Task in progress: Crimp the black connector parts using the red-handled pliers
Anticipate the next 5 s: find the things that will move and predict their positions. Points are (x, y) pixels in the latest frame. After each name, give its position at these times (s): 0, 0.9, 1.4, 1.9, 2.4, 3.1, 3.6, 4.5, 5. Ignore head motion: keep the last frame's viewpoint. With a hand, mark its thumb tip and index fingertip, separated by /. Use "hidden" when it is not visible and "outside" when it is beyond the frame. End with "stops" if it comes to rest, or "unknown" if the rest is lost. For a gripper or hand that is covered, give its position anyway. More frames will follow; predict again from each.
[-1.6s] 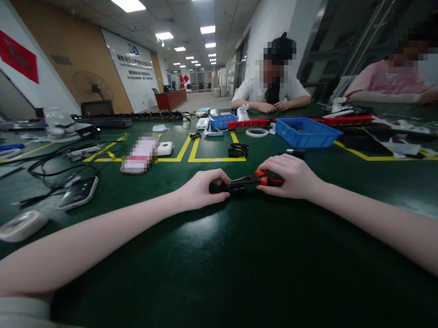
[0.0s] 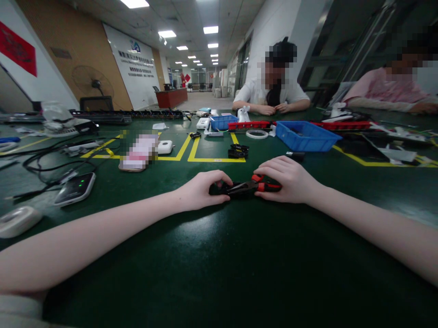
red-handled pliers: (256, 186) (257, 185) (258, 186) (261, 185) (264, 186) hidden hidden (279, 184) (273, 198)
black connector part: (218, 189) (218, 190) (222, 190) (224, 191) (224, 191) hidden hidden (233, 191) (228, 198)
right hand: (256, 191)/(255, 177) (257, 190)/(256, 174) (261, 192)/(255, 174) (264, 197)/(254, 176) (278, 199)/(261, 172) unknown

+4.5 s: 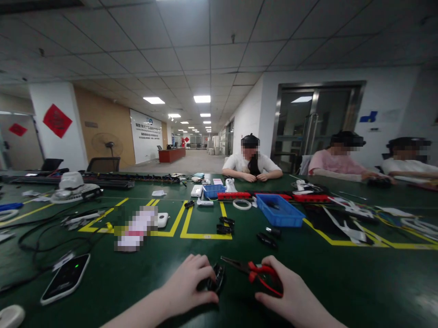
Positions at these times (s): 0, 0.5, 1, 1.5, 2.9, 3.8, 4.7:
red-handled pliers: (253, 272) (248, 290) (246, 294) (247, 292) (249, 296) (246, 294) (246, 292)
black connector part: (215, 279) (210, 288) (211, 288) (208, 289) (210, 294) stops
left hand: (218, 300)/(214, 284) (212, 306)/(215, 291) (211, 306)/(214, 293) (210, 307)/(214, 292) (215, 318)/(217, 299) (215, 315)/(218, 297) (215, 313)/(224, 294)
right hand: (259, 293)/(259, 271) (262, 299)/(251, 264) (260, 302)/(249, 270) (260, 303)/(250, 270) (261, 307)/(249, 273) (260, 300)/(248, 271) (257, 298)/(249, 272)

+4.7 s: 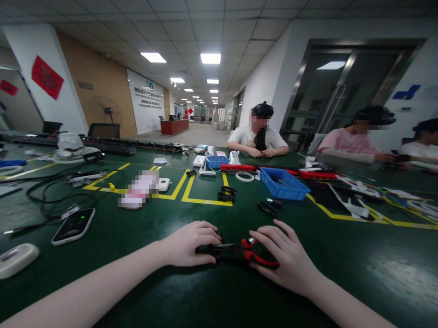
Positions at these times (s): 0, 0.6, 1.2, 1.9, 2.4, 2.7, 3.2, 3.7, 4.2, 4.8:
left hand: (214, 263)/(224, 249) (214, 264)/(223, 250) (215, 264)/(224, 250) (215, 261)/(224, 248) (215, 261)/(223, 248) (214, 261)/(221, 244) (213, 266)/(224, 226) (214, 270)/(225, 236) (213, 262)/(222, 231) (213, 264)/(223, 235)
right hand: (255, 256)/(250, 234) (255, 256)/(251, 233) (256, 255)/(251, 232) (256, 253)/(251, 232) (257, 255)/(250, 232) (257, 256)/(251, 230) (258, 256)/(252, 231) (257, 258)/(252, 233) (256, 264)/(251, 236) (254, 267)/(249, 240)

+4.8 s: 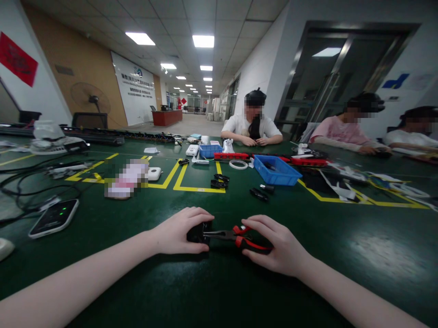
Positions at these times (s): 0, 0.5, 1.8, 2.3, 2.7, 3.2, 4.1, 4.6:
left hand: (206, 248)/(216, 220) (206, 250)/(217, 222) (205, 253)/(216, 227) (206, 257)/(215, 231) (206, 257)/(216, 236) stops
right hand: (247, 248)/(242, 223) (245, 248)/(240, 223) (242, 257)/(233, 227) (245, 255)/(236, 228) (247, 251)/(238, 219) (246, 245)/(242, 222) stops

